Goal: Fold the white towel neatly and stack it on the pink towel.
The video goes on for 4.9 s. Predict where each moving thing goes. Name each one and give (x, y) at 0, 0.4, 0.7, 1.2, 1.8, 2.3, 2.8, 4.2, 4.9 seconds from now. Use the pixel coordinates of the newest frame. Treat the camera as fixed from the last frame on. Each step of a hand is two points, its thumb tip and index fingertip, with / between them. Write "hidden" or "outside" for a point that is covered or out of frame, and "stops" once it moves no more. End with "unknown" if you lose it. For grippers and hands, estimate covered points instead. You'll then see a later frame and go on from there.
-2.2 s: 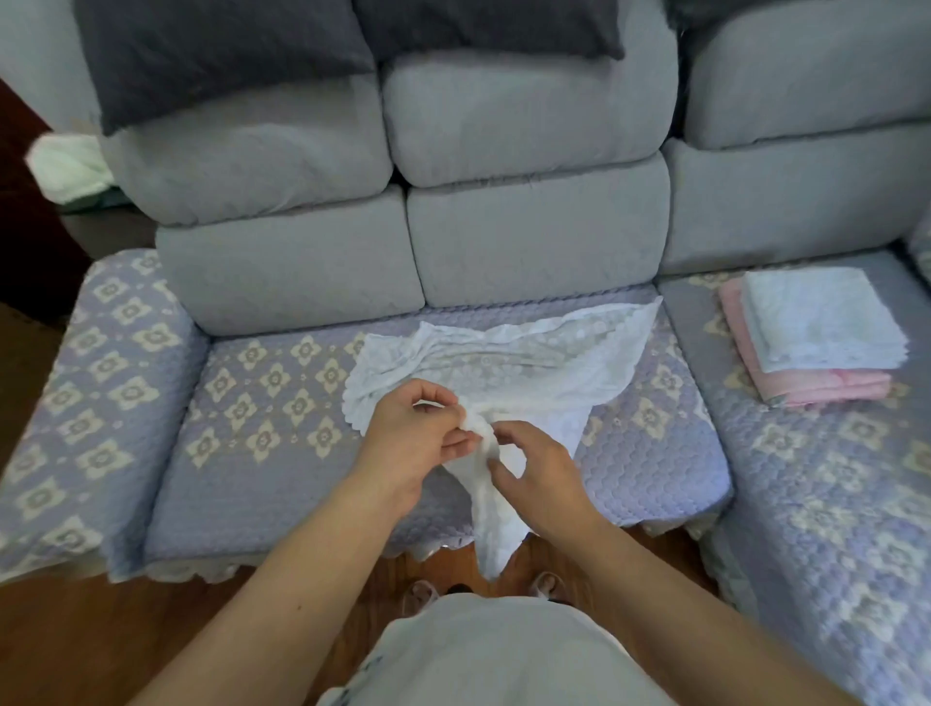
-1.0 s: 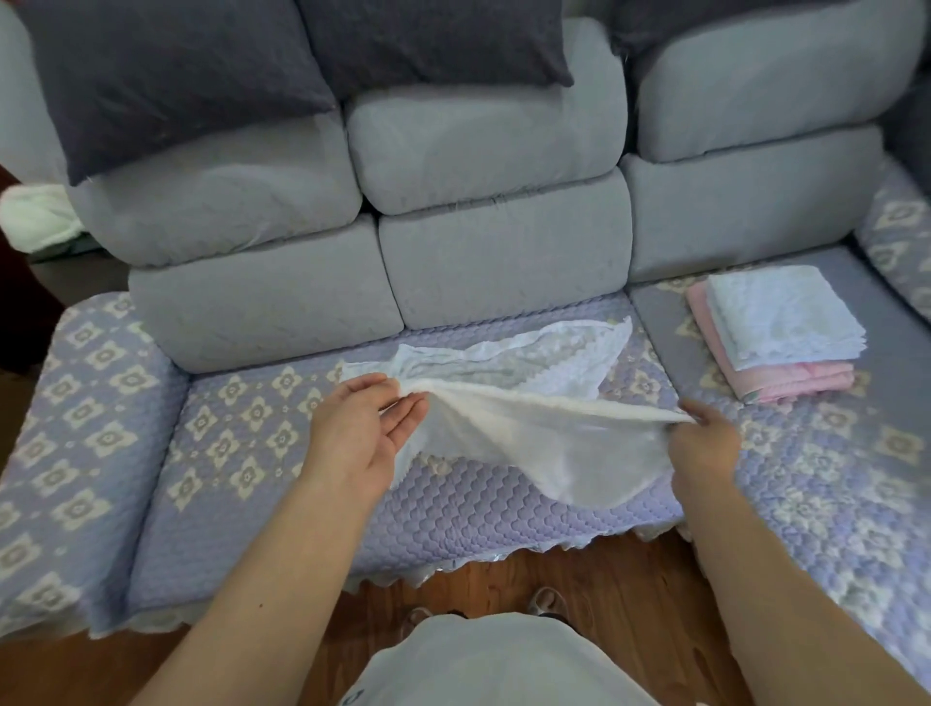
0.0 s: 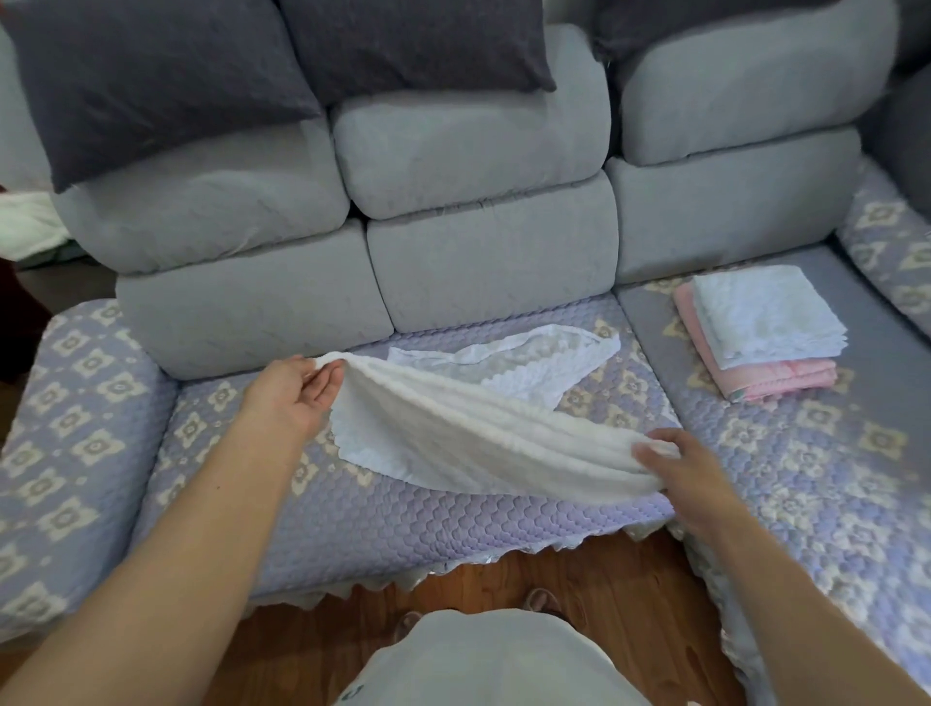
white embossed towel with scalloped edges: (480, 425) (483, 425) (474, 430) (470, 428) (461, 446) (390, 340) (353, 370) (347, 307) (364, 309)
left hand: (317, 366)/(312, 352) (311, 383)/(308, 372) (303, 415)/(300, 408) (321, 486)/(334, 477) (299, 416)/(289, 402) (283, 168)/(278, 145) (233, 33)/outside (292, 245)/(284, 206) (342, 196)/(333, 164)
right hand: (627, 446)/(636, 443) (676, 477)/(681, 453) (670, 490)/(654, 461) (699, 504)/(692, 499) (716, 465)/(714, 460) (413, 258)/(395, 221) (247, 30)/(245, 72) outside (302, 20)/(324, 33)

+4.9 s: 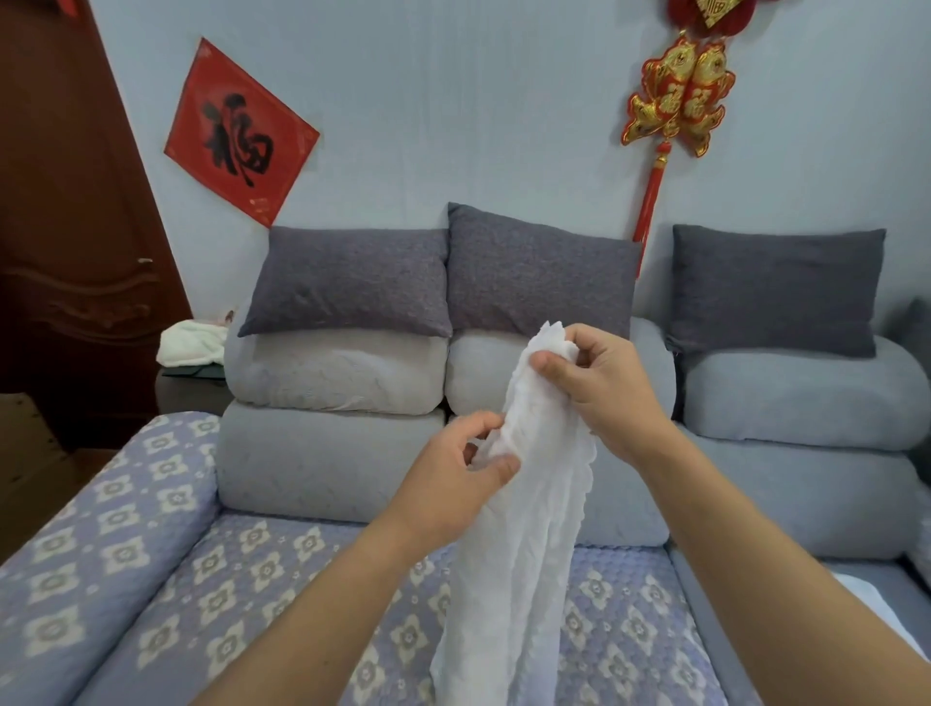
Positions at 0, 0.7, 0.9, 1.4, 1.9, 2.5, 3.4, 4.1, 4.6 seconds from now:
white embossed towel with scalloped edges: (516, 546) (522, 557) (519, 557) (513, 540) (511, 546) (521, 597) (500, 601) (504, 568) (509, 491)
left hand: (520, 454)/(519, 431) (501, 492)/(506, 477) (478, 483)/(462, 504) (450, 483)/(454, 479) (454, 487)/(447, 458) (496, 534)/(477, 507) (471, 524)/(458, 545) (405, 507)/(372, 528) (375, 382)/(375, 363)
right hand: (533, 355)/(548, 368) (572, 334)/(591, 360) (567, 336)/(588, 360) (594, 330)/(601, 352) (613, 350)/(615, 364) (522, 453)/(518, 465) (523, 466)/(538, 478) (574, 423)/(575, 434) (616, 319)/(615, 323)

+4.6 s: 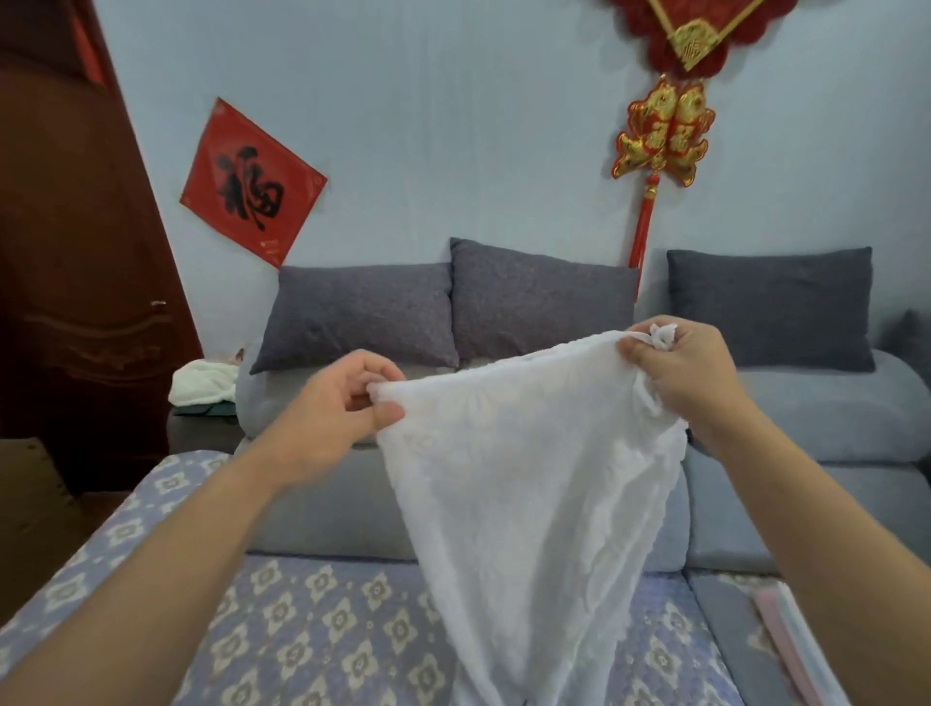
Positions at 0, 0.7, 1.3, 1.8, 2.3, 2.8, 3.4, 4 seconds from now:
white embossed towel with scalloped edges: (531, 509) (409, 392) (83, 423) (115, 452) (427, 632) (475, 682) (472, 701) (519, 679)
left hand: (399, 409)/(398, 391) (160, 113)/(187, 117) outside outside outside outside (548, 695)/(545, 694) (513, 599)/(508, 585)
right hand: (623, 342)/(622, 345) (481, 153)/(512, 174) (121, 151)/(129, 179) (233, 339)/(260, 356) (547, 589)/(565, 590) (649, 678)/(644, 663) (626, 625)/(639, 619) (617, 608)/(624, 607)

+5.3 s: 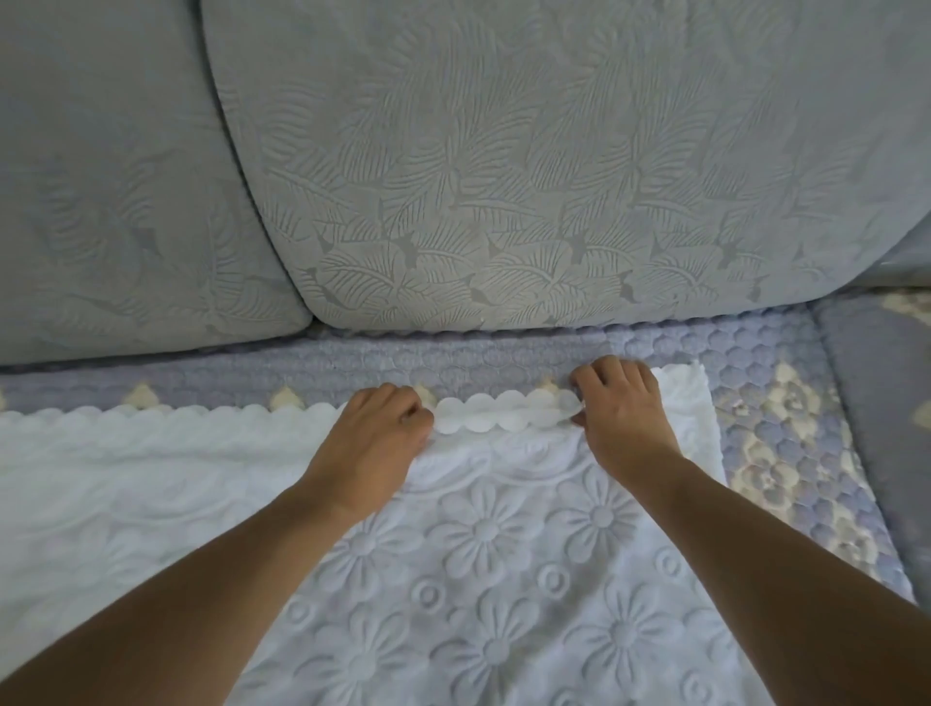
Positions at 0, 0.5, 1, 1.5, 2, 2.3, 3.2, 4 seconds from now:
white embossed towel with scalloped edges: (393, 568) (416, 578) (433, 559) (434, 552) (437, 555) (437, 556) (343, 587) (125, 602)
left hand: (406, 448)/(412, 443) (425, 445)/(426, 447) (434, 402)/(419, 420) (426, 431)/(414, 446) (418, 408)/(410, 422) (427, 421)/(410, 399) (193, 482)/(154, 432) outside
right hand: (582, 422)/(583, 387) (613, 405)/(601, 404) (640, 398)/(641, 379) (679, 388)/(683, 386) (682, 367)/(683, 371) (673, 375)/(700, 359) (383, 464)/(383, 416) (235, 401)/(240, 391)

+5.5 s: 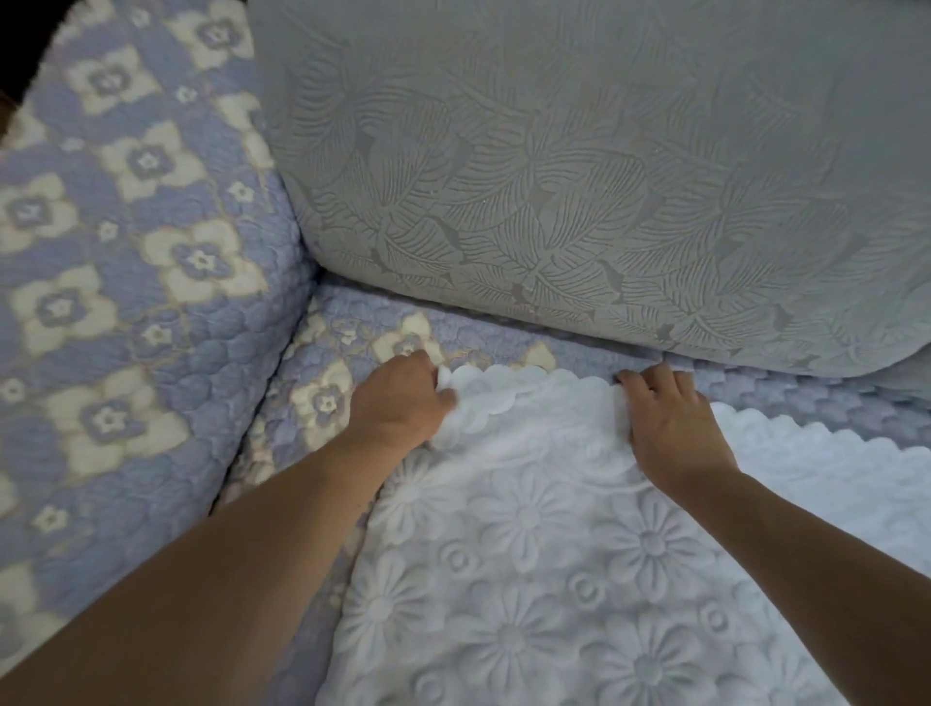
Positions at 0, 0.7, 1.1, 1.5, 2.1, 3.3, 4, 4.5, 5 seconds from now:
white embossed towel with scalloped edges: (596, 560) (585, 599) (571, 603) (573, 598) (551, 559) (546, 596) (533, 618) (560, 671) outside
left hand: (447, 381)/(429, 381) (456, 485)/(478, 477) (339, 475)/(332, 429) (390, 418)/(375, 432) (409, 347)/(412, 361) (395, 568)/(381, 507) (366, 622)/(339, 619) outside outside
right hand: (656, 430)/(636, 386) (523, 456)/(489, 437) (507, 435)/(479, 421) (499, 440)/(485, 441) (432, 368)/(420, 352) (466, 341)/(460, 320) (386, 421)/(391, 361) (376, 410)/(456, 375) (540, 409)/(527, 388)

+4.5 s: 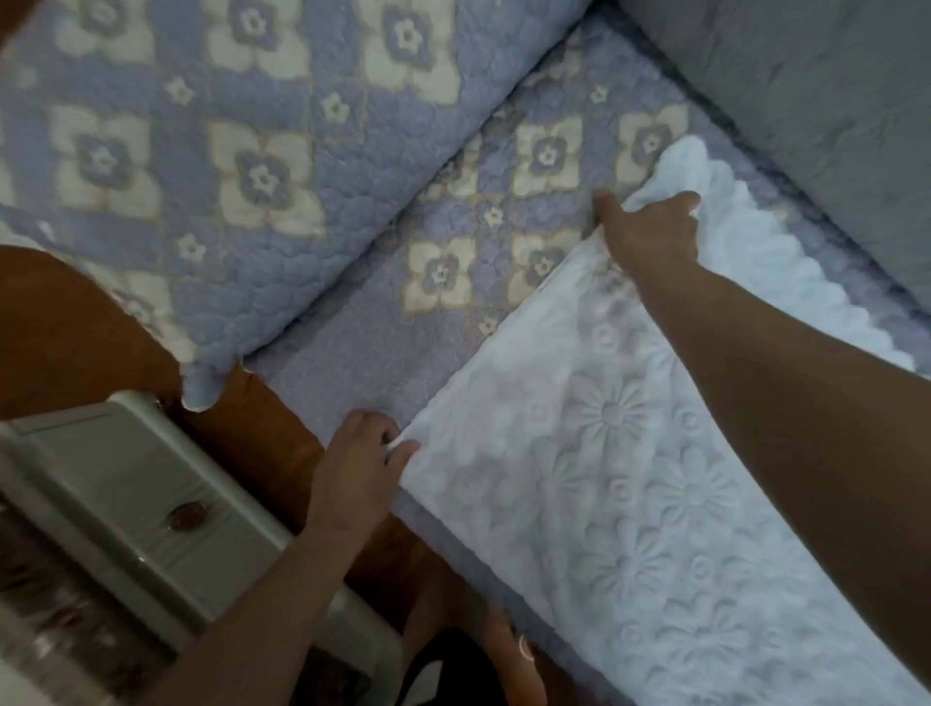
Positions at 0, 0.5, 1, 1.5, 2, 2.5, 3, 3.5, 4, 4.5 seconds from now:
white embossed towel with scalloped edges: (655, 466) (806, 584) outside outside outside outside outside outside outside outside
left hand: (413, 440)/(394, 446) (512, 570)/(524, 563) outside outside outside outside outside outside outside outside
right hand: (604, 190)/(686, 201) (797, 265)/(787, 241) outside outside outside outside outside outside outside outside

